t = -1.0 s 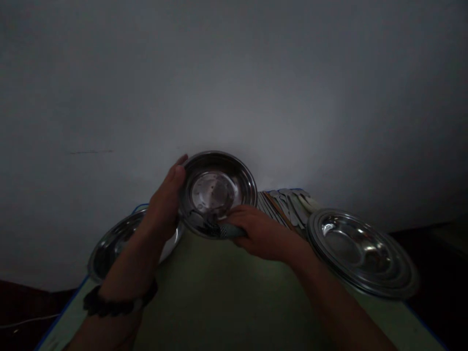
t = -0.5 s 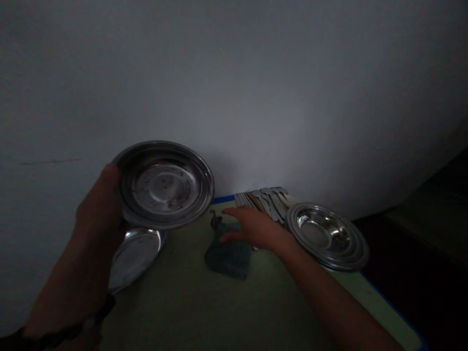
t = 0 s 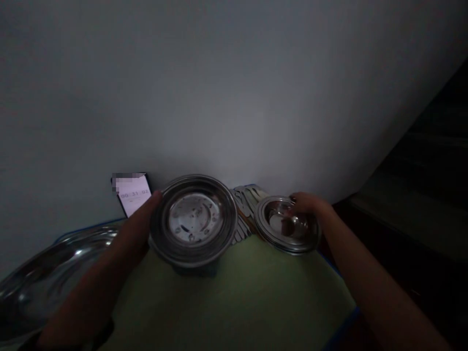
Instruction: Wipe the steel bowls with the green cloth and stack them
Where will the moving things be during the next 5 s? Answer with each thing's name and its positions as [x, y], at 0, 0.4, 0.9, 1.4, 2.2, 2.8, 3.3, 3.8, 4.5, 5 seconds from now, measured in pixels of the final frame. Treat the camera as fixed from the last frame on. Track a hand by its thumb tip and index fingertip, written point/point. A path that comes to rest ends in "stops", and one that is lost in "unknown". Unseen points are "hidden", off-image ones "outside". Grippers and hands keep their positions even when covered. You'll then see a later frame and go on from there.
shallow steel bowl: [194, 220] [213, 232] [211, 238] [224, 258] [286, 247] [292, 252] hidden hidden hidden hidden
stack of nested steel bowls: [287, 224] [289, 223] [256, 224] [228, 220] [284, 219] [279, 229] stops
green cloth: [197, 270] [197, 270] [197, 270] [197, 270] [197, 270] [197, 270] [170, 273] [168, 279] [160, 265] [160, 265]
deep steel bowl: [58, 278] [58, 278] [58, 278] [58, 278] [58, 278] [58, 278] [68, 286] [47, 298] [74, 285] [43, 284]
left hand: [163, 192]/[174, 201] [194, 202]/[200, 211] [200, 207]/[209, 211] [185, 205]/[207, 214] [268, 210]/[262, 214] [195, 223]/[197, 218] [63, 257]/[66, 254] [29, 267]/[29, 273] [61, 273]/[51, 269] [112, 283]/[115, 291]
right hand: [288, 216]/[287, 204] [293, 215]/[291, 212] [268, 204]/[265, 203] [236, 192]/[236, 178] [286, 198]/[288, 198] [209, 230]/[209, 217] [172, 277]/[163, 260] [180, 263]/[167, 257] [142, 261]/[145, 259] [126, 274]/[123, 285]

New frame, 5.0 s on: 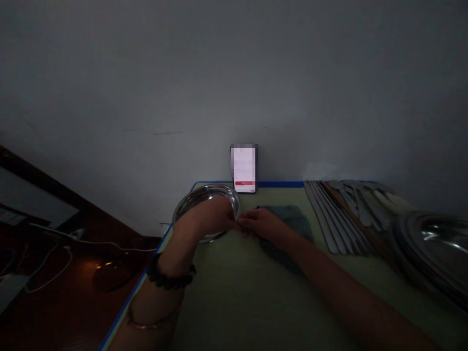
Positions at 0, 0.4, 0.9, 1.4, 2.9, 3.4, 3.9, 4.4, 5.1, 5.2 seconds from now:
green cloth: [287, 232] [287, 232] [289, 249] [309, 168] [307, 187] [325, 182] [301, 173] [299, 193] [271, 178] [272, 171]
deep steel bowl: [206, 207] [206, 208] [204, 180] [256, 202] [280, 275] stops
left hand: [232, 225]/[232, 230] [237, 223]/[235, 230] [172, 169]/[183, 170] [203, 156]/[209, 165] [268, 173]/[261, 175] [295, 197]/[287, 167] [266, 158]/[264, 150] [226, 133]/[245, 150] [232, 178]/[229, 146] [232, 175]/[226, 142]
right hand: [238, 221]/[237, 229] [238, 219]/[237, 223] [254, 217]/[254, 214] [303, 176]/[302, 176] [312, 171]/[320, 170] [326, 137]/[331, 151] [323, 216]/[293, 185] [339, 163]/[298, 184] [338, 151]/[352, 115] [345, 147]/[358, 109]

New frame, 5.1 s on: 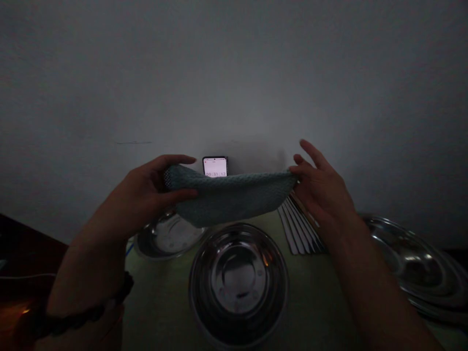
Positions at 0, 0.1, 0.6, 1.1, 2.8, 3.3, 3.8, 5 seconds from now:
green cloth: [230, 194] [231, 188] [203, 182] [236, 194] hidden [261, 186] [267, 178] [270, 178]
deep steel bowl: [238, 284] [238, 284] [238, 284] [238, 284] [229, 162] [237, 200] [240, 200] [253, 200]
left hand: [197, 194]/[196, 163] [198, 191]/[193, 159] [194, 193]/[189, 150] [190, 192]/[194, 188] [195, 170]/[193, 163] [217, 177]/[224, 167] [223, 176]/[229, 156] [227, 176]/[229, 165]
right hand: [290, 168]/[300, 140] [294, 165]/[302, 136] [259, 182]/[267, 169] [298, 171]/[300, 156] unknown

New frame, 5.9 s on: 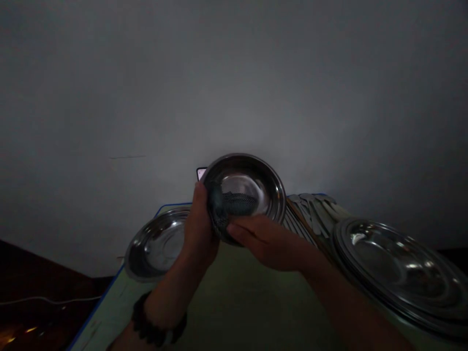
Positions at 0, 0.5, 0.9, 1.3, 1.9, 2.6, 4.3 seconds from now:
green cloth: [230, 206] [253, 192] [229, 219] [310, 157] [258, 189] [271, 175] [244, 197]
deep steel bowl: [243, 198] [241, 199] [239, 200] [237, 214] [245, 239] [241, 241] [237, 264]
right hand: [227, 229]/[227, 244] [240, 218]/[242, 194] [236, 251]/[237, 246] [297, 164]/[288, 161] [262, 198]/[263, 180] [285, 196]/[274, 193] [248, 210]/[242, 190]

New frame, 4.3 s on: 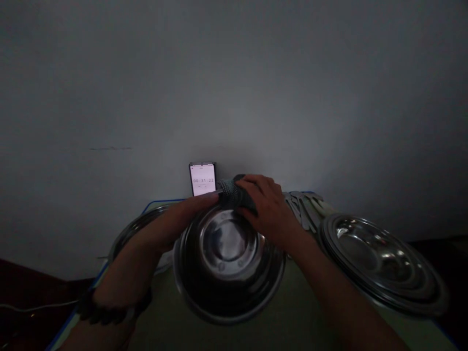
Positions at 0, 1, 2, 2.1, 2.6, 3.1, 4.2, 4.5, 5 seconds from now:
green cloth: [237, 193] [260, 195] [267, 186] [257, 190] [274, 166] [266, 189] [255, 196] [269, 183] [268, 178]
deep steel bowl: [229, 258] [244, 243] [230, 208] [230, 228] [232, 197] [222, 161] [223, 171] [228, 213] [219, 183]
right hand: [241, 206]/[235, 186] [262, 198]/[262, 204] [263, 188]/[259, 191] [260, 196]/[256, 201] [267, 174]/[270, 185] [259, 177]/[257, 195] [247, 186]/[244, 186] [259, 188]/[258, 193] [260, 176]/[255, 179]

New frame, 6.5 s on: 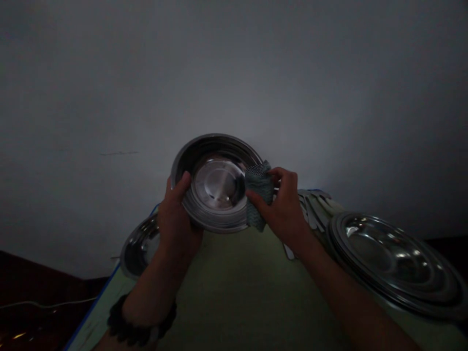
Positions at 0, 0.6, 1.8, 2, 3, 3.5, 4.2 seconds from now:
green cloth: [258, 192] [251, 189] [232, 194] [255, 185] [257, 187] [220, 217] [259, 176]
deep steel bowl: hidden [216, 185] [239, 191] [270, 209] [257, 207] [239, 193] [258, 225]
right hand: [251, 190]/[267, 170] [263, 213]/[249, 197] [228, 217]/[232, 192] [239, 210]/[243, 185] [240, 208]/[251, 181] [219, 246]/[206, 216] [247, 201]/[250, 172]

